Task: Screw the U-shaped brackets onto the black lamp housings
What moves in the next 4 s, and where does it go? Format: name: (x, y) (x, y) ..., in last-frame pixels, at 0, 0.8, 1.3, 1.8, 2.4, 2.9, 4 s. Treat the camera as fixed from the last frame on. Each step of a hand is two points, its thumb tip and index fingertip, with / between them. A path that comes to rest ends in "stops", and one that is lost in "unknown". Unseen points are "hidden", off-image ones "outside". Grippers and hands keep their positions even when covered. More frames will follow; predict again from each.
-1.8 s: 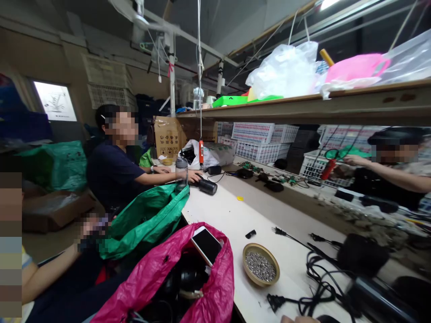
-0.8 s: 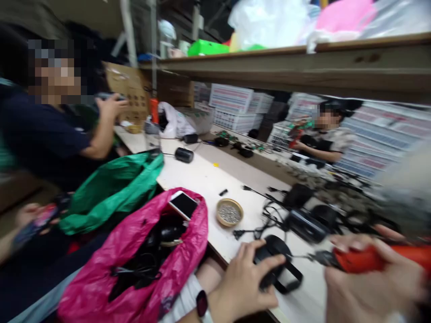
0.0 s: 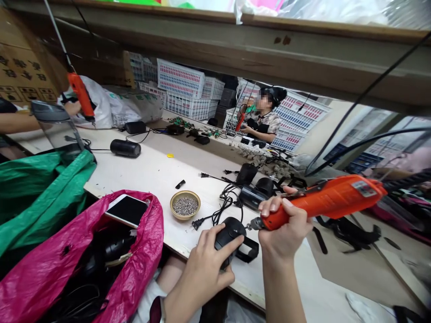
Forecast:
orange electric screwdriver: (323, 199) (333, 204) (327, 204) (332, 204) (311, 197) (303, 193) (295, 193)
right hand: (283, 200)/(285, 197) (292, 201)/(293, 201) (287, 201)/(289, 194) (289, 202)/(290, 193) (275, 195)/(276, 188) (269, 192)/(273, 181) (265, 191)/(268, 183)

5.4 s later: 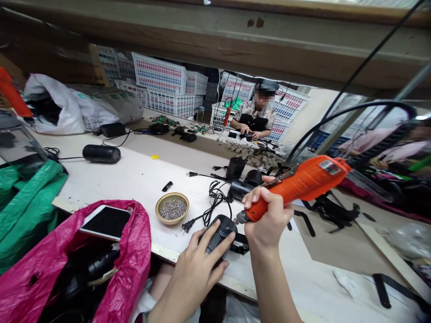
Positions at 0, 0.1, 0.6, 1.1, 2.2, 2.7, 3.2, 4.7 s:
orange electric screwdriver: (298, 186) (296, 186) (286, 189) (292, 192) (315, 195) (315, 197) (315, 199) (303, 195)
left hand: (220, 258)/(234, 233) (220, 259)/(232, 234) (217, 238)/(215, 227) (218, 238)/(222, 234) (216, 238)/(216, 223) (226, 260)/(226, 223) (215, 258)/(229, 233) (213, 257)/(228, 236)
right hand: (263, 188)/(266, 181) (261, 188)/(264, 180) (253, 191)/(257, 182) (257, 194)/(258, 187) (270, 195)/(273, 188) unknown

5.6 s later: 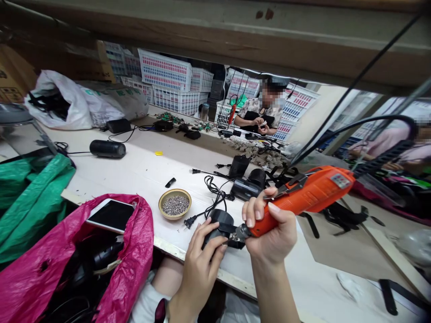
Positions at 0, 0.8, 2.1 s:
orange electric screwdriver: (303, 197) (312, 189) (261, 181)
left hand: (219, 245)/(226, 239) (219, 245)/(232, 228) (218, 245)/(232, 230)
right hand: (270, 204)/(266, 194) (270, 193)/(272, 185) (229, 192)/(228, 191)

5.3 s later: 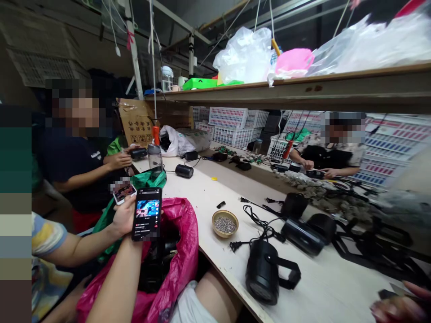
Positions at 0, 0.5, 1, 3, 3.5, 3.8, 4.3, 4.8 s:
orange electric screwdriver: hidden hidden outside (401, 237) outside outside outside outside
black lamp housing with U-shaped bracket: (263, 272) (263, 272) (263, 272) (263, 272) (263, 272) (263, 272) (263, 260) (255, 261)
small silver screw: hidden hidden hidden hidden outside outside outside (323, 308)
left hand: (139, 196)/(150, 191) (132, 190)/(143, 185) (178, 211)/(174, 208) unknown

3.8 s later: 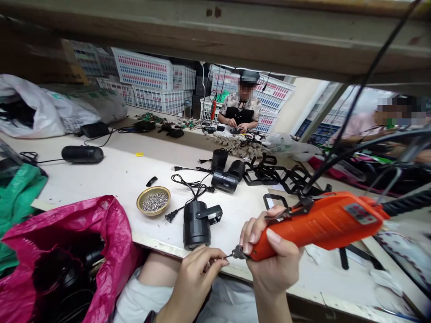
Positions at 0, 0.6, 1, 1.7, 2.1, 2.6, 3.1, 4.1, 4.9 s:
orange electric screwdriver: (313, 224) (345, 226) (337, 220) (308, 202) (311, 203) (299, 196) (267, 184) (236, 166) hidden
black lamp housing with U-shaped bracket: (197, 225) (195, 217) (189, 221) (199, 220) (201, 222) (202, 223) (200, 223) (199, 221) (202, 232)
small silver screw: (226, 257) (242, 241) (228, 238) (216, 233) (218, 233) (212, 229) hidden hidden hidden
left hand: (223, 259)/(223, 262) (207, 237)/(208, 232) (187, 227)/(190, 209) (199, 230)/(195, 210) (197, 228)/(197, 213) (198, 230)/(207, 215) (198, 230)/(208, 216) (198, 222)/(205, 211) (196, 254)/(198, 217)
right hand: (270, 228)/(273, 216) (290, 213)/(299, 208) (291, 214)/(289, 203) (265, 202)/(268, 187) (266, 202)/(269, 190) (258, 196)/(260, 188) (233, 184)/(238, 178) (206, 174)/(211, 173) unknown

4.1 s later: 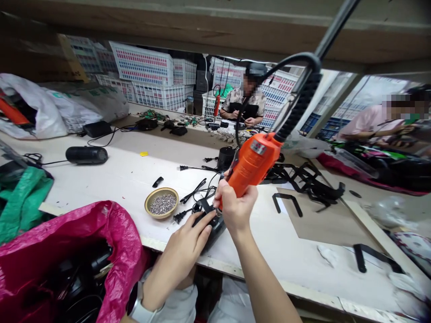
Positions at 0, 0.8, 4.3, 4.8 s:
orange electric screwdriver: (249, 167) hidden (309, 177) (309, 177)
black lamp housing with U-shaped bracket: (209, 224) (212, 236) hidden hidden
left hand: (209, 226)/(215, 213) (208, 258)/(209, 221) unknown

